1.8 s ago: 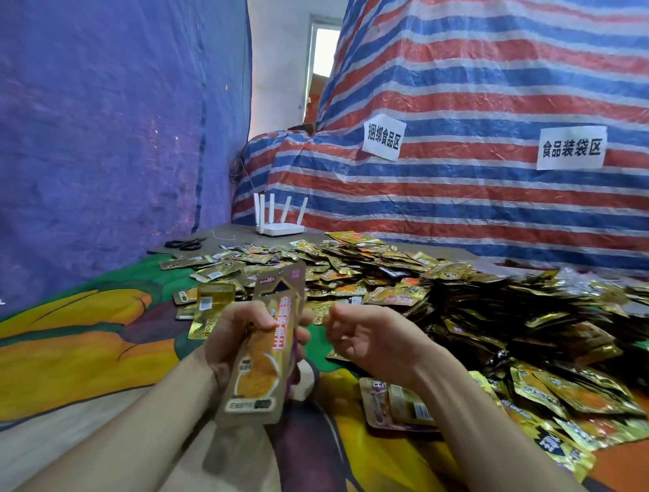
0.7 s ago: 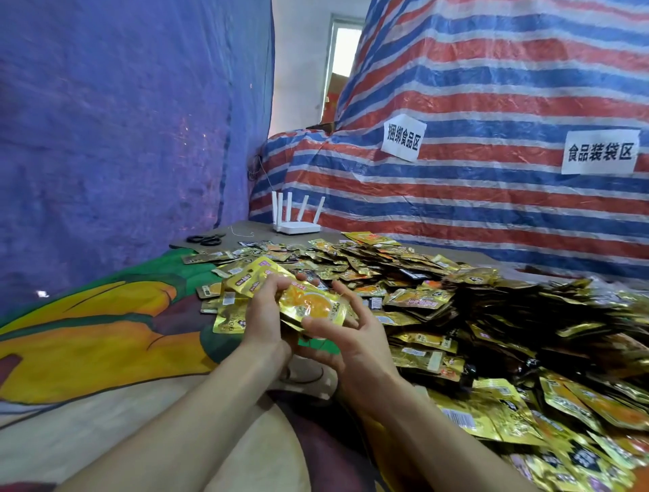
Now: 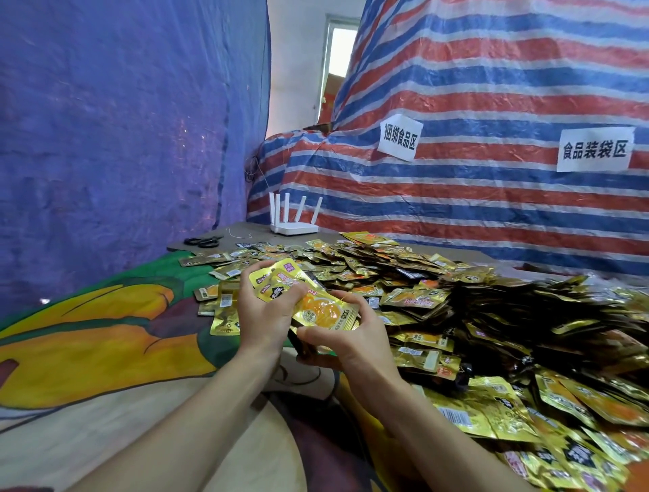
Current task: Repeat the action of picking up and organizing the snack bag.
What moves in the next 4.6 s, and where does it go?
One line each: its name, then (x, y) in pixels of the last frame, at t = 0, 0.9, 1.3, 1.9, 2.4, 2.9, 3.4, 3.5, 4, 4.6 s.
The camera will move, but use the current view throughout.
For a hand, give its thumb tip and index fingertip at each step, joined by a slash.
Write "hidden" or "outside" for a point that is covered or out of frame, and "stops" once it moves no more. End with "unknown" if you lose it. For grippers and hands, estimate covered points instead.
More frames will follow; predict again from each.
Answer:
stack of gold and orange snack bags: (302, 299) (287, 307) (297, 308) (314, 309) (337, 343) (319, 309) (408, 264) (424, 276) (420, 324) (444, 312)
left hand: (306, 287)/(278, 262) (279, 286)/(246, 284) (282, 294)/(264, 299) (317, 300)/(293, 281) (322, 320)/(315, 295) (310, 285)/(279, 283) (321, 303)/(319, 314) (325, 312)/(323, 320) (310, 321)/(311, 323) (267, 304)/(223, 275)
right hand: (295, 343)/(322, 298) (285, 336)/(344, 273) (276, 324)/(348, 279) (301, 333)/(332, 295) (321, 309)/(342, 294) (333, 310)/(342, 301) (421, 268)/(418, 259) (438, 276)/(435, 263) (448, 323)/(450, 316) (301, 296)/(296, 261)

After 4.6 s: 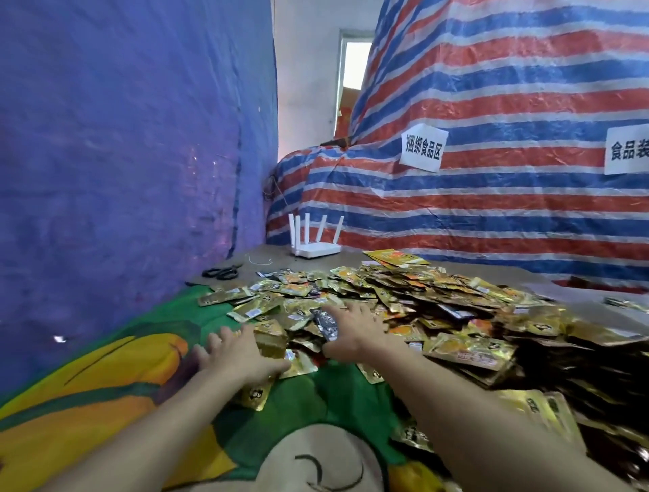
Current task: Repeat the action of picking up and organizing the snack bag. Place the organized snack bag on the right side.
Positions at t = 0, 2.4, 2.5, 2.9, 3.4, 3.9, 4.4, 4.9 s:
stack of gold and black snack bags: (260, 367) (316, 393) (324, 394) (344, 368) (371, 367) (393, 367) (380, 386) (395, 396)
right hand: (331, 346)/(323, 302) (338, 393)/(346, 391) (349, 381)/(352, 384) (387, 365)/(394, 356) (426, 327)/(428, 350) (398, 353)/(408, 343) (387, 372)/(379, 365) (411, 376)/(410, 326)

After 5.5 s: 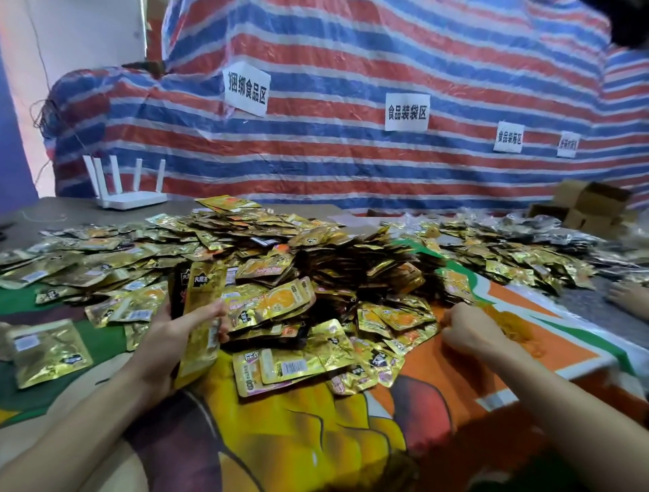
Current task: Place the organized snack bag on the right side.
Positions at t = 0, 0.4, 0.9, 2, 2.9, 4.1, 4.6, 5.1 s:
stack of gold and black snack bags: (198, 320) (196, 314) (145, 296) (158, 304) (155, 292) hidden (133, 294) (122, 285)
left hand: (222, 307)/(230, 309) (215, 300)/(225, 307) (179, 281)/(210, 282) (199, 316)/(193, 302) (189, 318)/(206, 315) unknown
right hand: (452, 330)/(448, 330) (437, 301)/(442, 309) (214, 276)/(218, 273) (206, 299)/(200, 297) (210, 296)/(194, 291) (201, 310)/(199, 309) (239, 265)/(236, 266) (173, 325)/(185, 275)

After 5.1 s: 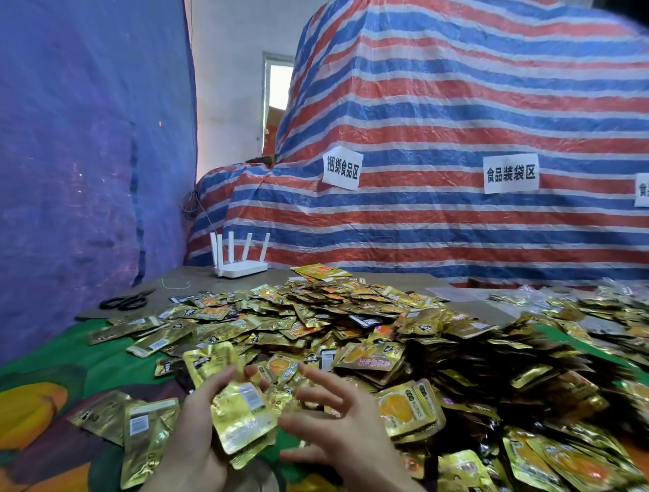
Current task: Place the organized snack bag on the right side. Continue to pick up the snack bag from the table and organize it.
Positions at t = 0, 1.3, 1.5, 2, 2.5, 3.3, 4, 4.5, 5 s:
stack of gold and black snack bags: (233, 401) (273, 414) (298, 390) (356, 424) (394, 430) stops
stack of gold snack bags: hidden hidden hidden hidden hidden (165, 421) (213, 400) (185, 348) (232, 382)
left hand: (242, 365)/(265, 364) (281, 382)/(313, 386) (280, 379)/(298, 370) (239, 373)/(262, 369) (243, 392)/(255, 369) (193, 415)/(182, 392) (230, 387)/(247, 372) (184, 318)/(181, 313) (218, 349)/(233, 337)
right hand: (275, 440)/(290, 370) (270, 423)/(287, 383) (303, 398)/(311, 359) (387, 401)/(362, 375) (337, 370)/(330, 341) (231, 436)/(256, 381) (257, 412)/(258, 390) (273, 378)/(264, 365) (319, 350)/(320, 330)

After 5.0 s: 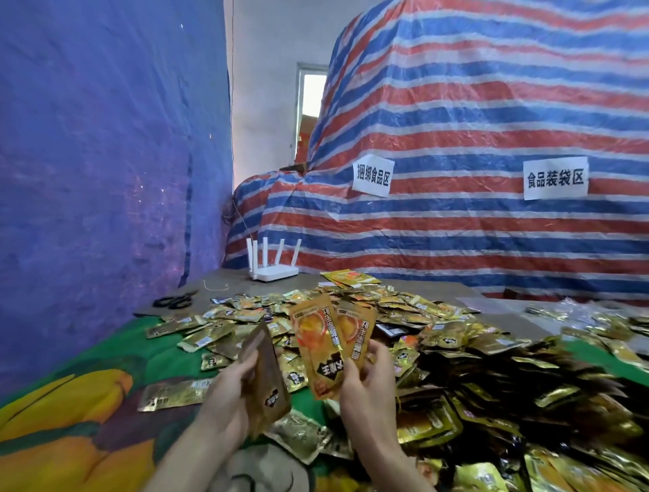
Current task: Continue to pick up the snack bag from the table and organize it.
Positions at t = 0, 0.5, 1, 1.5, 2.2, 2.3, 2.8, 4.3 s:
stack of gold snack bags: (269, 380) (280, 388) (297, 405) (282, 407) (315, 418) (324, 416) (332, 416) (296, 420)
left hand: (256, 351)/(269, 340) (269, 358)/(265, 344) (311, 411)/(301, 370) (305, 411)/(308, 392) (341, 456)/(343, 421) (354, 455)/(343, 416) (360, 464)/(357, 433) (313, 420)/(338, 400)
right hand: (345, 357)/(347, 339) (306, 414)/(291, 381) (304, 414)/(297, 378) (303, 410)/(304, 376) (402, 417)/(395, 413) (480, 424)/(472, 422) outside (347, 380)/(343, 392)

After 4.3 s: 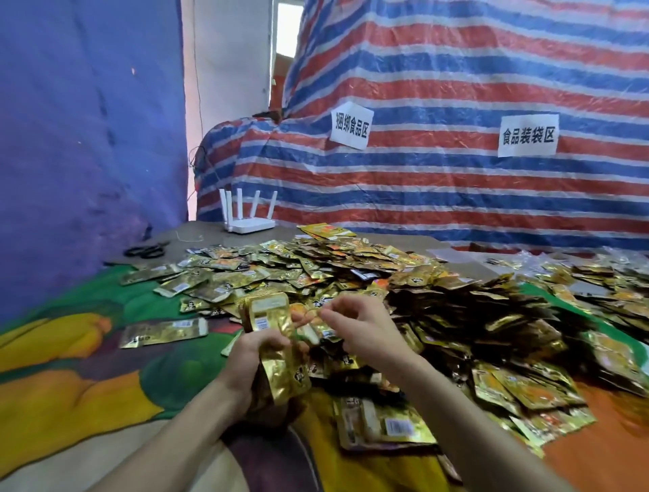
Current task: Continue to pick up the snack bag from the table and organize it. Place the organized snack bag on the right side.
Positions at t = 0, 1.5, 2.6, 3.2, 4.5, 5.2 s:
stack of gold snack bags: (276, 347) (248, 336) (251, 321) (272, 323) hidden hidden
gold snack bag with barcode: (266, 355) (266, 355) (266, 355) (266, 355) (266, 355) (235, 350)
left hand: (292, 346)/(315, 330) (259, 311)/(264, 312) (249, 311)/(262, 305) (273, 308)/(299, 298) (217, 319)/(194, 309) (274, 357)/(238, 325)
right hand: (324, 311)/(320, 322) (296, 332)/(308, 297) (260, 345)/(290, 293) (259, 361)/(284, 314) (322, 291)/(325, 270) (301, 312)/(293, 301)

